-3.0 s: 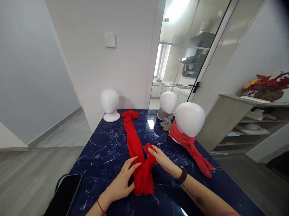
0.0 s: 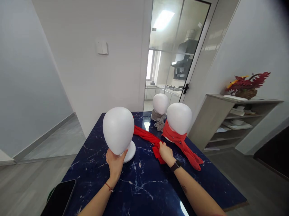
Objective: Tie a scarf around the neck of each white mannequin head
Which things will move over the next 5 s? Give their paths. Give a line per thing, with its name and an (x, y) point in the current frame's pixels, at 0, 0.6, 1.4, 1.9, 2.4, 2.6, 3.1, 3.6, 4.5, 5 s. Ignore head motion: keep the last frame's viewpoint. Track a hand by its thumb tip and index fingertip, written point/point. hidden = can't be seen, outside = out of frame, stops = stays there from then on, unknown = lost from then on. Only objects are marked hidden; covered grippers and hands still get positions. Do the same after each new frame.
bright red scarf: (151, 139) (150, 138) (161, 161) (155, 165) (150, 182) (160, 179) (160, 198) (168, 188) (138, 122) (130, 104)
left hand: (126, 150)/(116, 145) (127, 151)/(112, 145) (125, 162)/(112, 156) unknown
right hand: (163, 146)/(161, 145) (157, 146)/(158, 143) (167, 181)/(166, 180) outside/(133, 185) (167, 169)/(164, 168) (186, 153)/(186, 151) (167, 192)/(162, 191) (181, 167)/(181, 167) unknown

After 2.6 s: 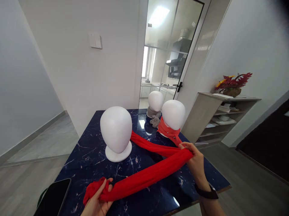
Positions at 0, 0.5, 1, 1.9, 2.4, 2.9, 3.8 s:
bright red scarf: (156, 172) (157, 189) (165, 179) (135, 118) (126, 100) (97, 140) (117, 170)
left hand: (110, 183)/(110, 179) (149, 209)/(143, 175) (127, 210)/outside unknown
right hand: (180, 146)/(180, 145) (163, 182)/(158, 182) (176, 158)/(176, 158) unknown

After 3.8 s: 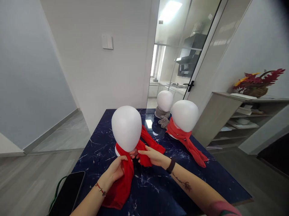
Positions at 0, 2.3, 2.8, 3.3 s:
bright red scarf: (126, 168) (137, 179) (132, 132) (128, 164)
left hand: (129, 161)/(133, 153) (122, 154)/(130, 154) (122, 152)/(131, 152) (128, 154)/(135, 155)
right hand: (138, 150)/(136, 149) outside (156, 114)/(151, 113) (136, 117)/(137, 117)

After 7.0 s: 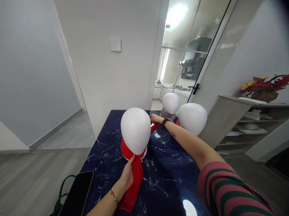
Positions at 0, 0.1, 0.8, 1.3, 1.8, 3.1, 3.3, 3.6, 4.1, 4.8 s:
bright red scarf: (136, 166) (136, 166) (145, 176) (146, 176) (144, 183) (135, 164) (135, 165) (141, 166) (140, 163) (137, 160)
left hand: (136, 154)/(144, 158) (135, 153)/(143, 156) (135, 153)/(144, 153) (140, 168)/(141, 165) (122, 179)/(133, 174) (120, 181)/(125, 166) (129, 178)/(130, 157) (137, 167)/(140, 156) (134, 169)/(140, 162) (138, 168)/(129, 162)
right hand: (147, 121)/(153, 126) (150, 125)/(157, 129) (145, 193)/(139, 192) (141, 187)/(140, 192) (141, 178)/(141, 184) (138, 182)/(136, 173) (137, 177)/(137, 166) (136, 181)/(137, 163) (142, 173)/(142, 161) (144, 162)/(142, 159)

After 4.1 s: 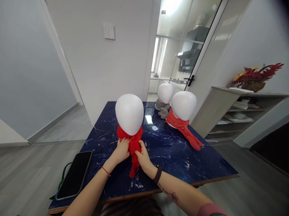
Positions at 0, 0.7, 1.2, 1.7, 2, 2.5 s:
bright red scarf: (133, 143) (131, 140) (129, 139) (128, 139) (128, 137) (130, 144)
left hand: (128, 149)/(134, 143) (131, 146)/(123, 142) (125, 145)/(122, 146) (109, 147)/(113, 145) (104, 150)/(108, 153) (117, 150)/(117, 144)
right hand: (135, 151)/(136, 141) (137, 141)/(135, 140) (137, 141)/(142, 141) (140, 137)/(141, 136) (147, 128)/(147, 130) (140, 156)/(139, 150)

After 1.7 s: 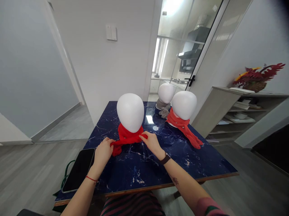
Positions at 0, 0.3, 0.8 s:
left hand: (111, 144)/(115, 143) (107, 148)/(110, 150) (119, 147)/(119, 141)
right hand: (141, 135)/(142, 134) (148, 127)/(148, 129) (142, 153)/(140, 148)

